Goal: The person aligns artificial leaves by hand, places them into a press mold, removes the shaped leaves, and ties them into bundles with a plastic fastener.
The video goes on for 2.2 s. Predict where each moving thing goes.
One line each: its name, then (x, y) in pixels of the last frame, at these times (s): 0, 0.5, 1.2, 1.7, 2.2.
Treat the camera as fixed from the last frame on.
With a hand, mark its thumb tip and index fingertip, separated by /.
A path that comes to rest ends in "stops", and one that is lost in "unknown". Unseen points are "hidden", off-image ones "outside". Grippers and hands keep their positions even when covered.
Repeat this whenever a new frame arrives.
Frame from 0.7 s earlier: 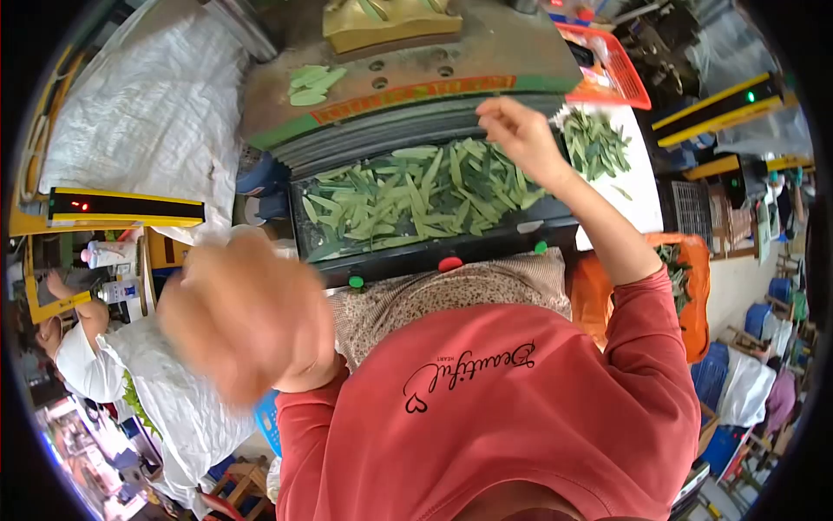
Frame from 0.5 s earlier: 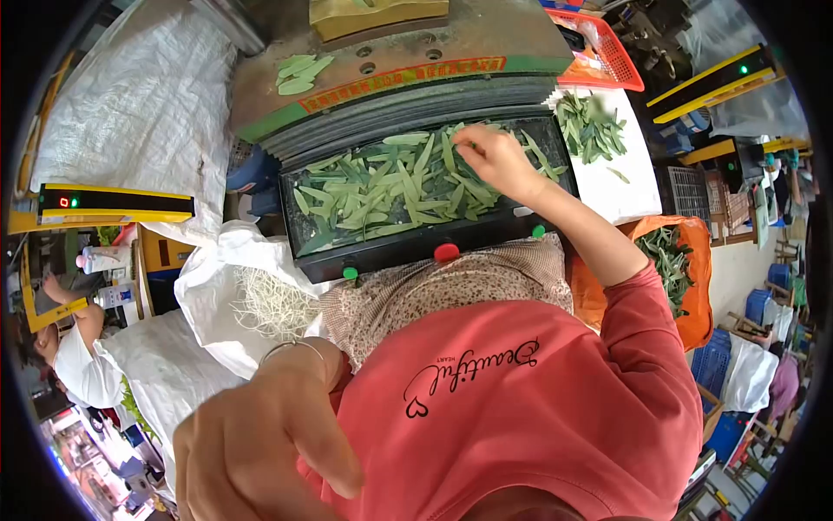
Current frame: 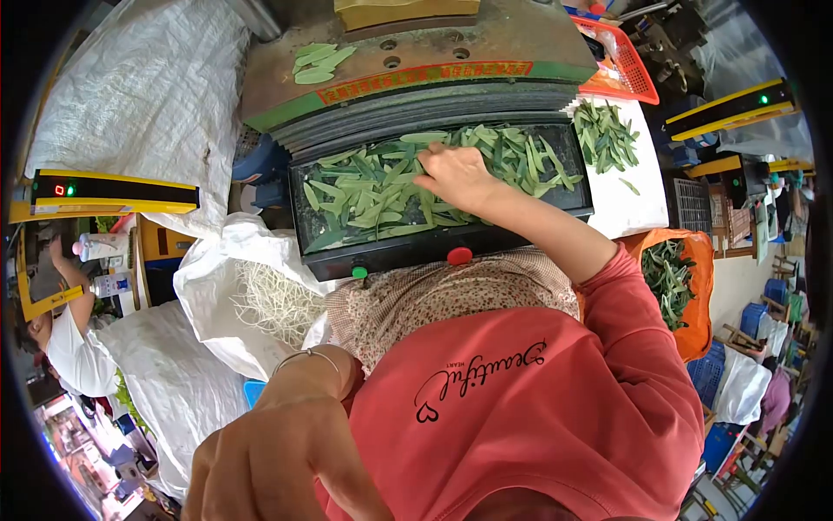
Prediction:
green artificial leaf: hidden hidden (420, 166) (400, 132) (402, 113)
green artificial leaf: hidden hidden hidden (423, 139) (434, 86)
left hand: outside (392, 188)/(389, 182) (412, 181)/(407, 175) (398, 123)/(402, 123) (389, 109)/(396, 108)
right hand: (429, 172)/(432, 168) (420, 167)/(427, 166) (430, 169)/(428, 165) (428, 135)/(422, 137) (437, 92)/(432, 87)

